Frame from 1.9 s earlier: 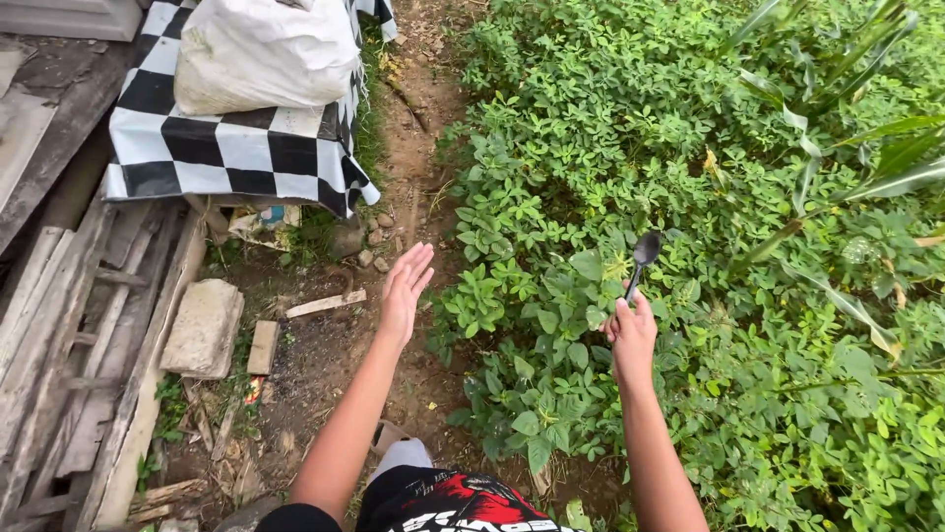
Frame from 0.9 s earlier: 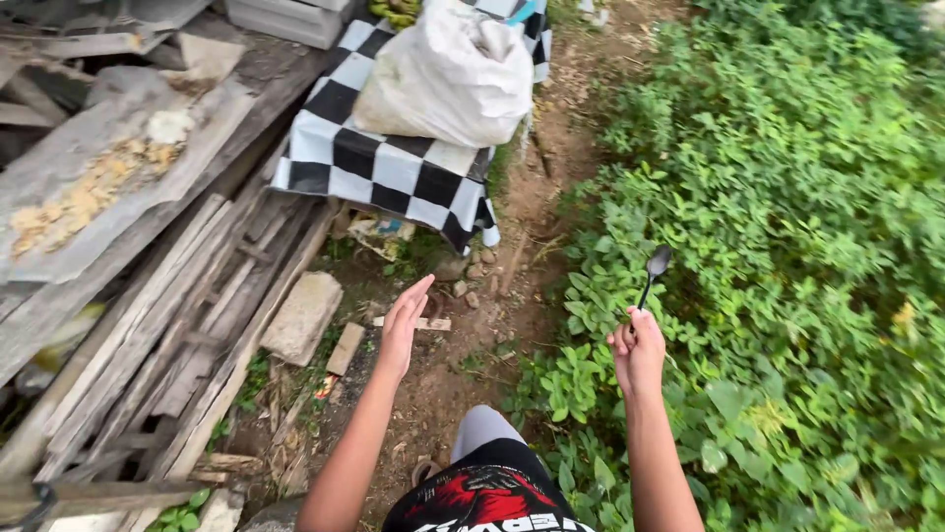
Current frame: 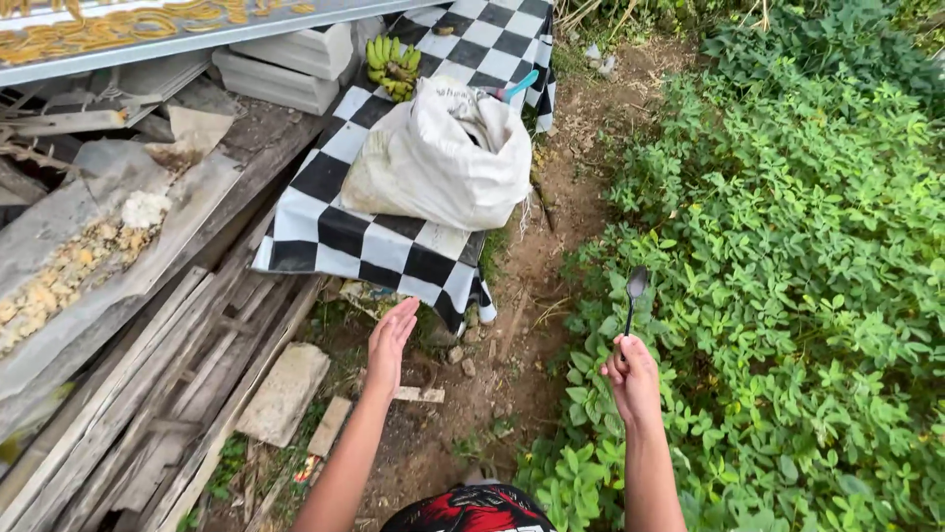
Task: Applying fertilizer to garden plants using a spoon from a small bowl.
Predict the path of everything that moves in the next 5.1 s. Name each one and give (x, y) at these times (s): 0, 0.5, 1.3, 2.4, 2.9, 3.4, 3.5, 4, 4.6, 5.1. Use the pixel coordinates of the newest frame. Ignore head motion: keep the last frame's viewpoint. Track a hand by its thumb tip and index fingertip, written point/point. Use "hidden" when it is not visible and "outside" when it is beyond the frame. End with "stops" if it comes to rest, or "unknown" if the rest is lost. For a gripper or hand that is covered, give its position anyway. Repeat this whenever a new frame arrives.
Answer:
black plastic spoon: (632, 300) (672, 235) (720, 194) (762, 144) (773, 97) (756, 60) (754, 55) (725, 23) outside (589, 1)
left hand: (392, 315)/(411, 299) (458, 231)/(472, 220) (535, 141)/(547, 133) (591, 87)/(597, 84) (614, 64)/(618, 59) (607, 45)/(604, 38) (602, 43)/(598, 38) (588, 21)/(584, 17) outside outside
right hand: (628, 339)/(617, 340) (657, 266)/(649, 259) (707, 218)/(697, 215) (742, 161)/(731, 159) (757, 115)/(746, 114) (748, 81)/(738, 83) (748, 77)/(739, 79) (727, 39)/(727, 51) outside (609, 6)/(606, 12)

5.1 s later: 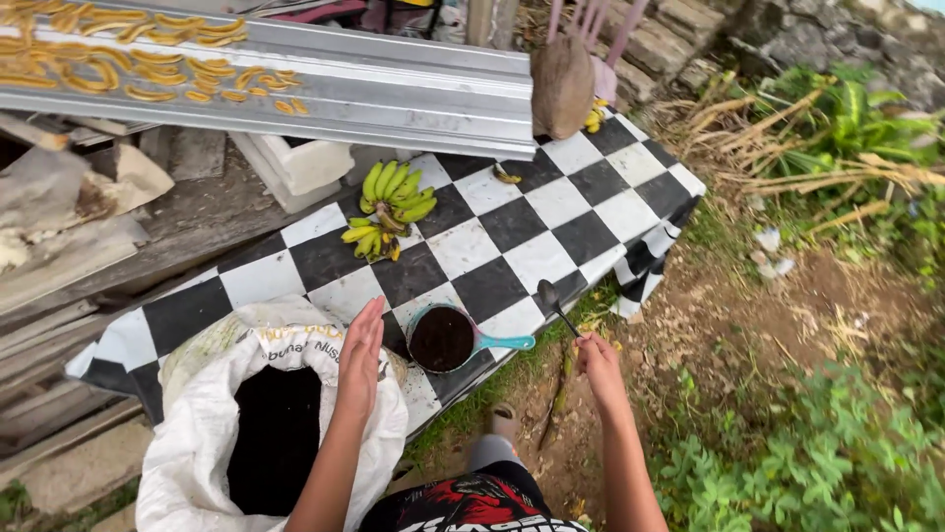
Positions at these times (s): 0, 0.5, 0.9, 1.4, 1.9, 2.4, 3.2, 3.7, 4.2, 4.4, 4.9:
black plastic spoon: (558, 309) (575, 251) (532, 265) (474, 307) (467, 316) (503, 296) (474, 254) (490, 233) (502, 235) (491, 251) (460, 305)
left hand: (367, 334)/(373, 302) (415, 314)/(402, 288) (419, 332)/(399, 311) (427, 375)/(395, 359) (423, 394)/(391, 378) (452, 335)/(429, 317) (440, 346)/(422, 325) (449, 329)/(430, 311) (457, 322)/(437, 304) (448, 356)/(423, 337) (431, 503)/(394, 483)
right hand: (582, 337)/(573, 343) (600, 262)/(591, 272) (561, 261)/(559, 270) (482, 292)/(486, 292) (471, 303)/(478, 305) (519, 287)/(526, 289) (501, 246)/(501, 260) (523, 226)/(527, 238) (532, 229)/(536, 241) (520, 242)/(526, 254) (492, 290)/(499, 301)

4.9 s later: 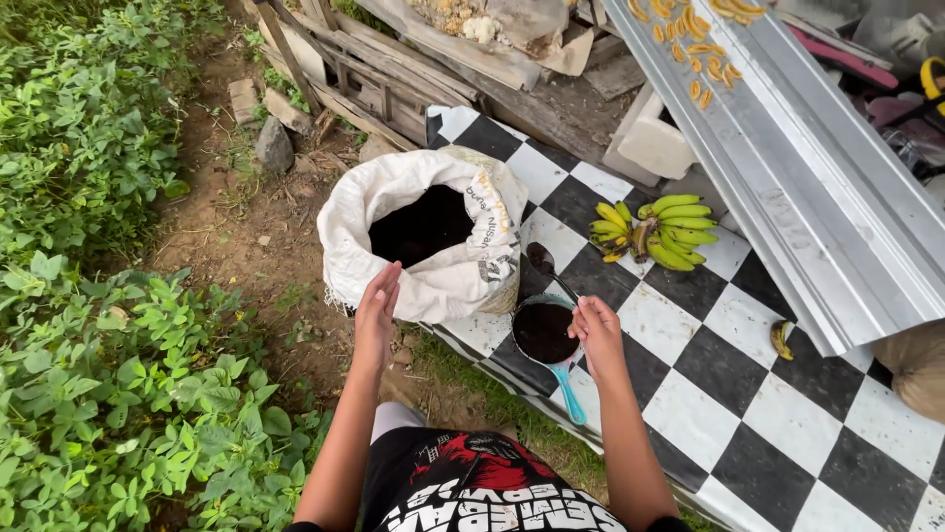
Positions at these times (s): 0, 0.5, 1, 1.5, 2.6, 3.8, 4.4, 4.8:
black plastic spoon: (554, 275) (498, 260) (478, 273) (422, 266) (145, 184) (36, 54) (56, 1) outside
left hand: (381, 291)/(391, 266) (288, 292)/(305, 267) (264, 320)/(282, 291) (240, 397)/(248, 365) (6, 329)/(20, 305) outside outside outside
right hand: (582, 300)/(576, 312) (528, 289)/(520, 300) (507, 294)/(500, 306) (458, 278)/(458, 294) (183, 195)/(180, 208) (69, 57)/(69, 71) (82, 8)/(80, 18) outside

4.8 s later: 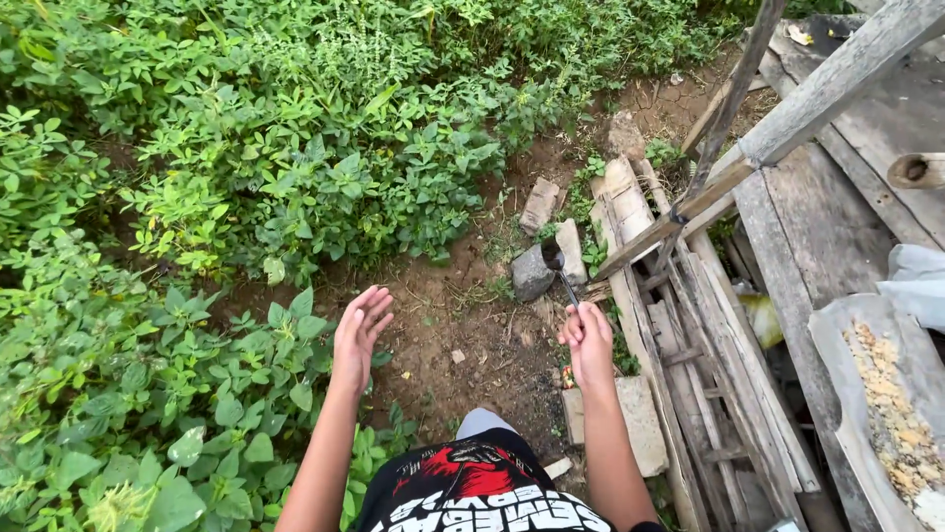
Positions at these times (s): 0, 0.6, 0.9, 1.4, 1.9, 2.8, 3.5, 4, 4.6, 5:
black plastic spoon: (561, 272) (594, 154) (589, 127) (568, 92) (564, 41) outside outside outside outside outside
left hand: (359, 309)/(374, 288) (390, 194)/(385, 178) (409, 168)/(396, 150) (399, 127)/(394, 116) (408, 61)/(413, 57) outside outside outside outside outside
right hand: (585, 307)/(572, 311) (610, 181)/(598, 187) (607, 152)/(597, 157) (586, 111)/(576, 119) (577, 63)/(567, 68) outside outside outside outside outside

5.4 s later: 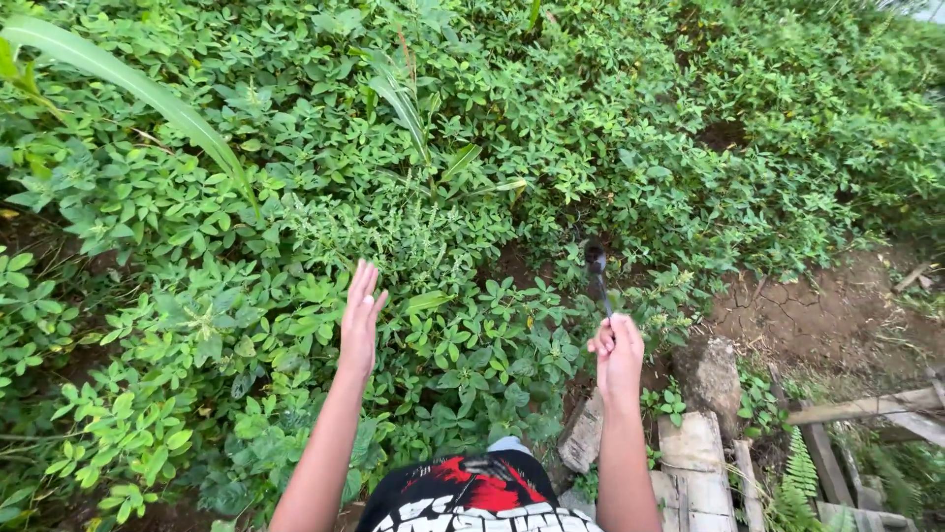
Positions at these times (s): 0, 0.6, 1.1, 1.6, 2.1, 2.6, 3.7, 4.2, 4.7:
black plastic spoon: (601, 278) (576, 262) (501, 252) (413, 241) (442, 257) (468, 272) (473, 166) (553, 141) (621, 183)
left hand: (371, 291)/(362, 261) (397, 303)/(397, 284) (371, 295)/(355, 279) (336, 278)/(320, 273) (318, 309)/(307, 305) (354, 314)/(361, 314) (350, 227)/(360, 214) (354, 197)/(359, 173) (384, 220)/(382, 192)
right hand: (618, 316)/(607, 326) (598, 291)/(587, 297) (520, 275)/(512, 279) (430, 250)/(427, 255) (379, 222)/(366, 206) (470, 275)/(471, 272) (485, 190)/(481, 187) (566, 178)/(559, 158) (627, 216)/(613, 203)

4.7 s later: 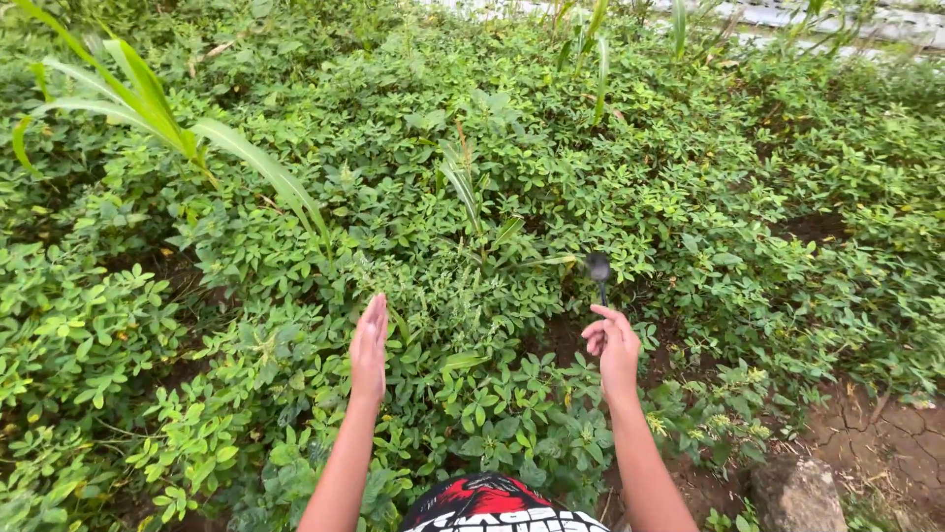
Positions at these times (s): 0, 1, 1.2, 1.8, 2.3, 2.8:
left hand: (369, 323)/(374, 296) (371, 331)/(370, 307) (367, 334)/(367, 308) (368, 335)/(366, 311) (360, 336)/(357, 312) (357, 337)/(355, 312)

